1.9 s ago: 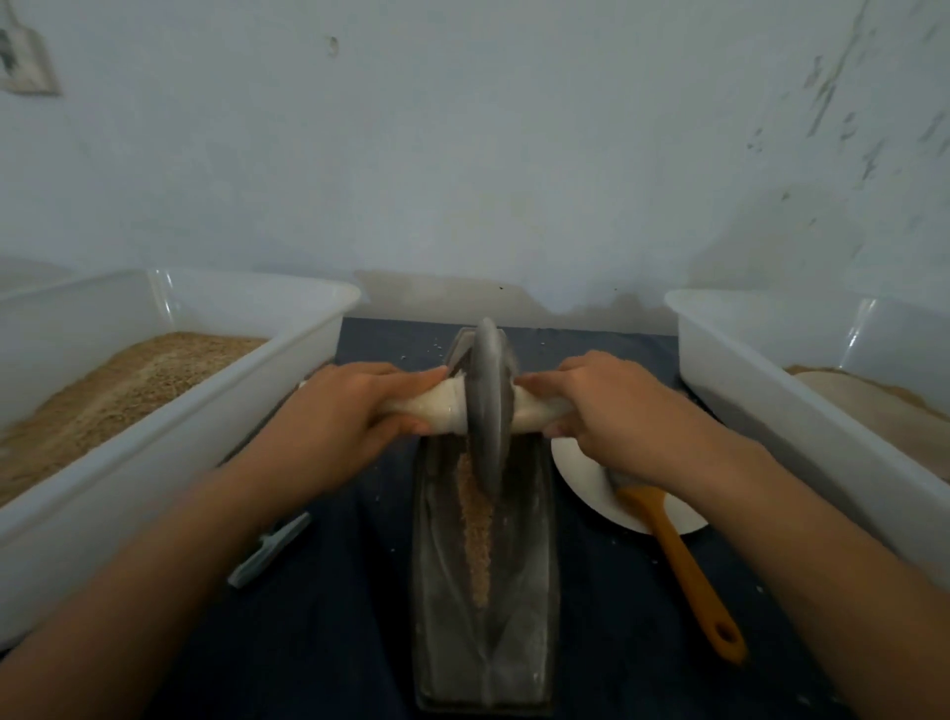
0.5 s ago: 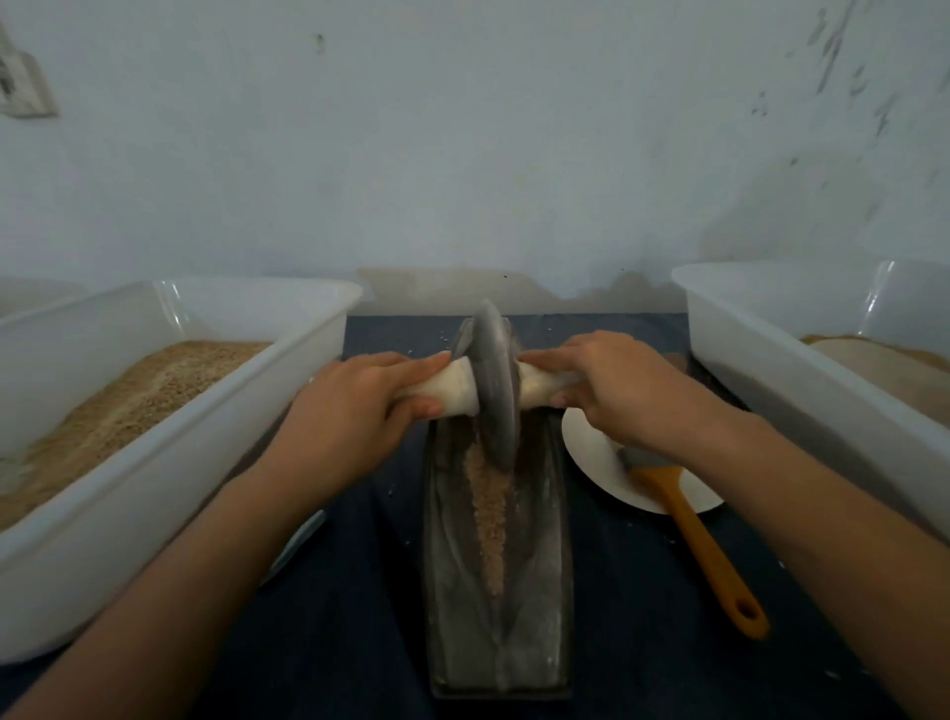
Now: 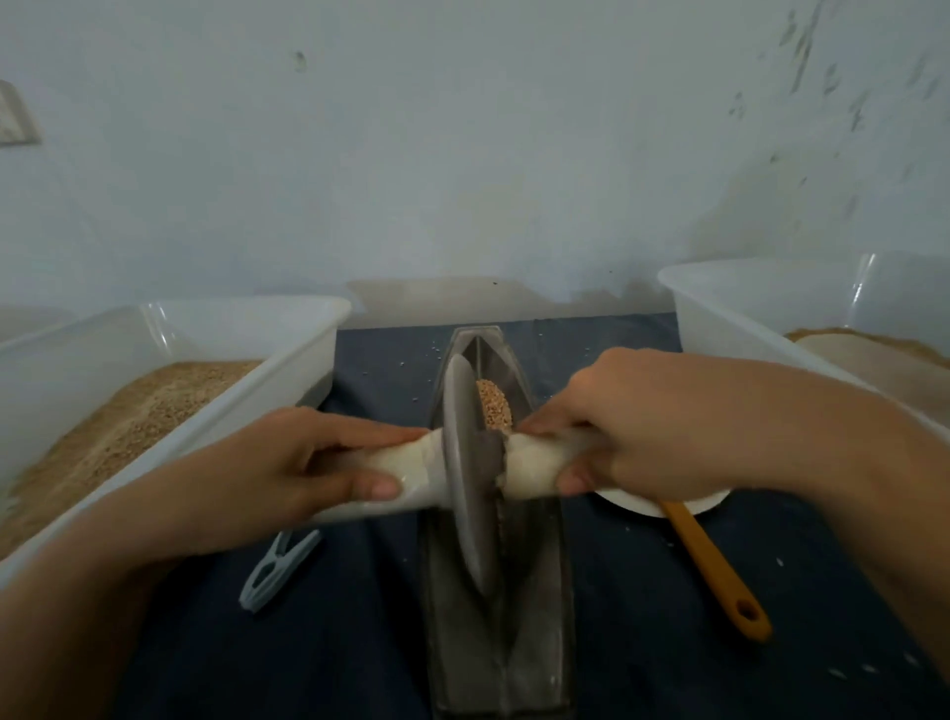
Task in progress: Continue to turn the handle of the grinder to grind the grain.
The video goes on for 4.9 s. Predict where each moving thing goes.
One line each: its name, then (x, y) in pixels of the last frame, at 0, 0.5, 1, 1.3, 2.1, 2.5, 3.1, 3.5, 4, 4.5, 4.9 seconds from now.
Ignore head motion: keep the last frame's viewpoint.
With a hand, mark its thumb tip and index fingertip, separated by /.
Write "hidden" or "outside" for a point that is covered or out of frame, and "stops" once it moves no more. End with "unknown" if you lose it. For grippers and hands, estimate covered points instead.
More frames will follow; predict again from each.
metal grinding wheel with white handles: (471, 468) (478, 436) (480, 388) (477, 454) (475, 458) (476, 402) (467, 442) (477, 432) (478, 402) (464, 472) (483, 412)
left hand: (412, 480)/(450, 425) (419, 453)/(453, 391) (421, 409)/(431, 345) (421, 475)/(455, 410) (416, 479)/(448, 415) (412, 406)/(434, 371) (407, 456)/(448, 419) (421, 450)/(450, 382) (424, 414)/(441, 349) (395, 497)/(438, 436) (426, 424)/(453, 364)
right hand: (531, 466)/(479, 412) (532, 440)/(487, 391) (537, 387)/(493, 337) (534, 450)/(506, 414) (536, 461)/(495, 424) (527, 394)/(477, 349) (518, 430)/(475, 390) (532, 434)/(486, 384) (534, 395)/(482, 349) (523, 461)/(467, 414) (532, 422)/(487, 365)

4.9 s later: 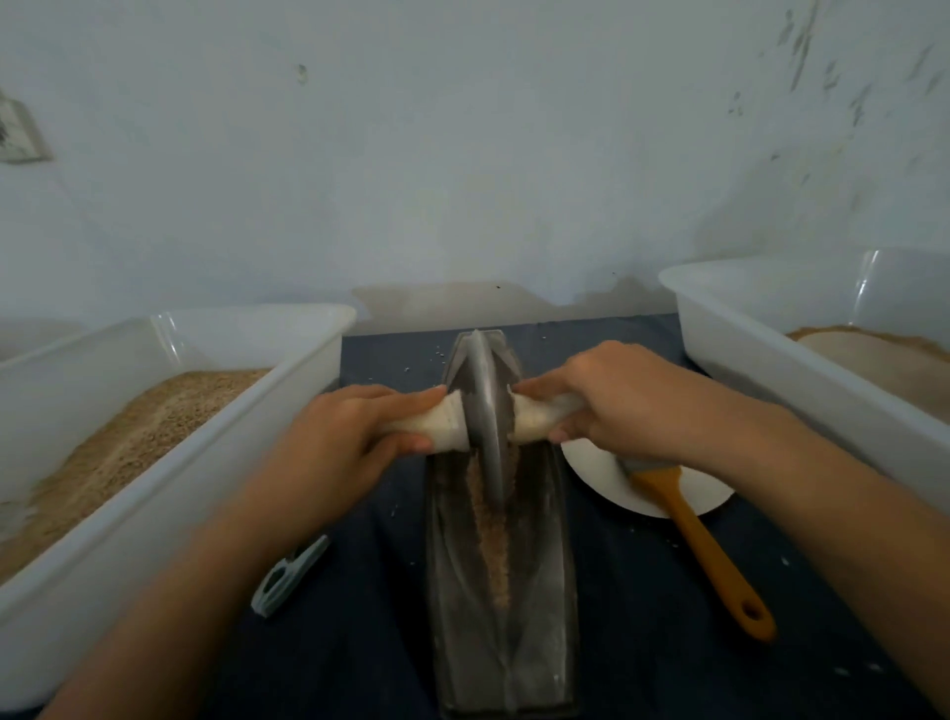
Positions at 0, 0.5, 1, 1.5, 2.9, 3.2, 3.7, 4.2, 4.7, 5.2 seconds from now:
metal grinding wheel with white handles: (487, 417) (483, 407) (468, 488) (481, 420) (486, 397) (478, 469) (486, 398) (486, 455) (478, 461) (486, 402)
left hand: (431, 431)/(456, 371) (426, 420)/(447, 361) (391, 506)/(446, 458) (426, 434)/(451, 379) (430, 409)/(445, 342) (416, 480)/(455, 423) (428, 413)/(443, 346) (428, 470)/(459, 402) (416, 482)/(456, 418) (432, 414)/(445, 347)
right hand: (535, 427)/(490, 371) (539, 403)/(492, 359) (529, 478)/(477, 436) (539, 408)/(485, 366) (543, 396)/(492, 344) (535, 460)/(490, 416) (540, 402)/(493, 355) (539, 452)/(492, 410) (535, 456)/(489, 410) (542, 406)/(494, 357)

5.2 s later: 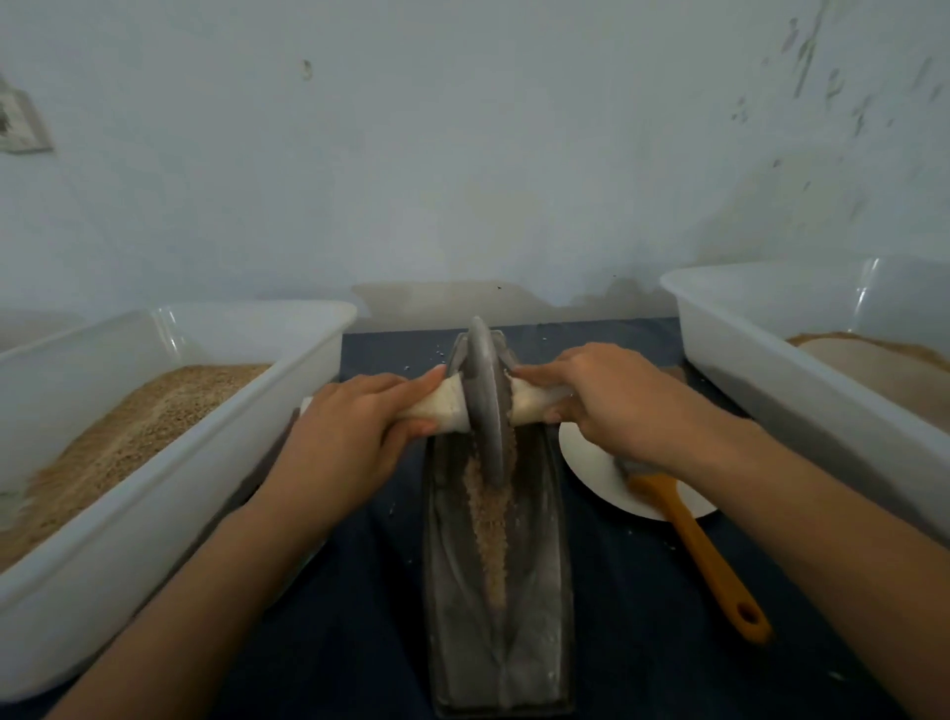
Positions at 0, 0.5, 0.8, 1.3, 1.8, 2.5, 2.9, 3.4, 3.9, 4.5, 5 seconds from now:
metal grinding wheel with white handles: (487, 401) (473, 450) (488, 408) (484, 420) (477, 474) (480, 457) (480, 398) (468, 482) (486, 421) (489, 396) (471, 482)
left hand: (433, 412)/(447, 345) (421, 465)/(458, 411) (432, 418)/(451, 355) (428, 432)/(449, 376) (414, 490)/(464, 430) (418, 478)/(465, 417) (429, 414)/(444, 351) (404, 506)/(458, 449) (431, 438)/(455, 376) (431, 413)/(446, 354) (408, 503)/(454, 445)
right hand: (542, 406)/(495, 356) (530, 439)/(482, 397) (538, 413)/(498, 366) (533, 418)/(493, 372) (540, 479)/(510, 437) (548, 457)/(511, 421) (540, 396)/(492, 349) (533, 466)/(494, 425) (547, 415)/(500, 384) (544, 398)/(493, 349) (539, 473)/(499, 435)

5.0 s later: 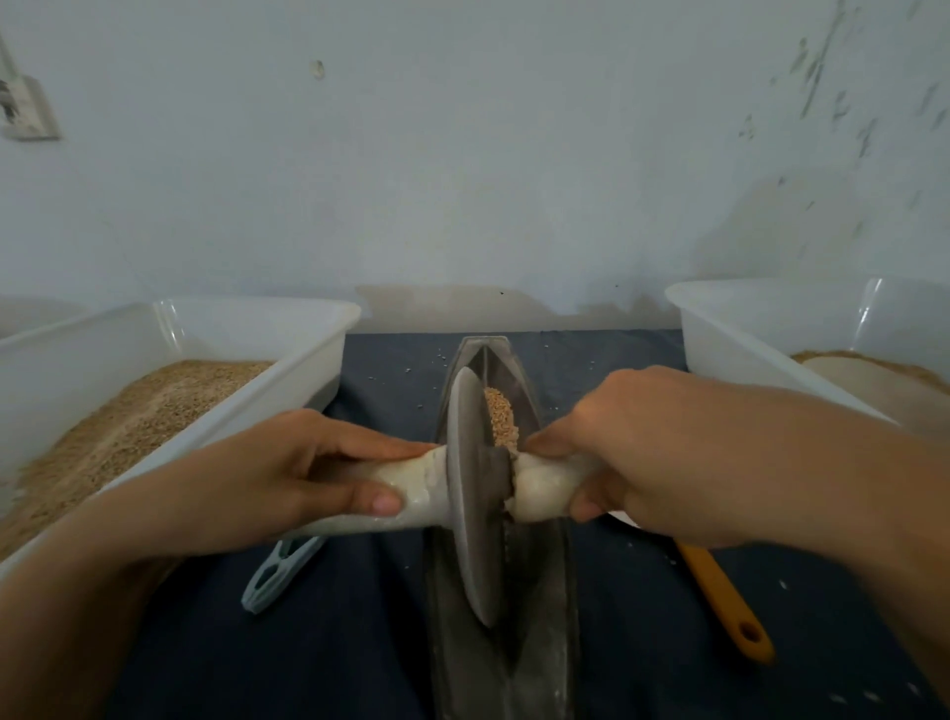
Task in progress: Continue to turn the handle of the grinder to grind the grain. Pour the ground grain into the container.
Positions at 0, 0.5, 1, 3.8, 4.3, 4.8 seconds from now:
metal grinding wheel with white handles: (475, 488) (488, 437) (488, 422) (629, 313) stops
boat-shaped metal grinding trough: (505, 555) (505, 555) (505, 555) (516, 478) hidden hidden
orange-handled brush: (702, 567) (702, 567) (702, 567) (702, 567) (702, 567) (364, 384)
left hand: (410, 508)/(459, 451) (433, 454)/(467, 391) (429, 433)/(457, 378) (471, 416)/(514, 427) unknown
right hand: (543, 482)/(503, 442) (548, 435)/(508, 400) (546, 423)/(496, 382) (535, 435)/(538, 481) unknown

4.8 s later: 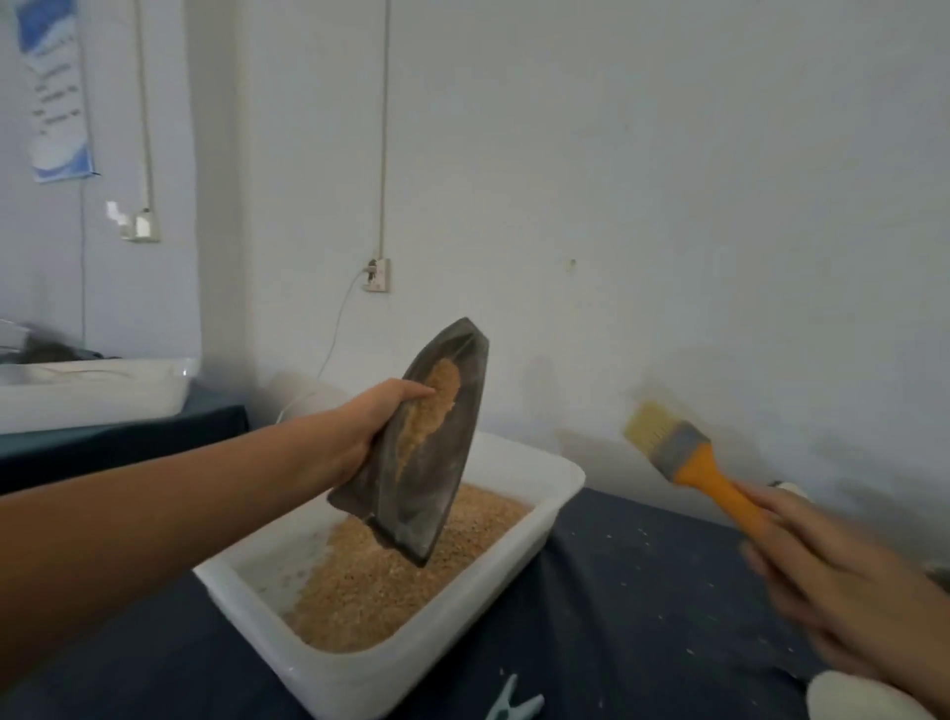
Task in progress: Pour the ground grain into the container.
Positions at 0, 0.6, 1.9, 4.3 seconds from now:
metal grinding wheel with white handles: (935, 576) (935, 576) (935, 576) (890, 548)
boat-shaped metal grinding trough: hidden (398, 424) (410, 424) (715, 675)
orange-handled brush: (679, 593) (496, 453) (500, 360) outside

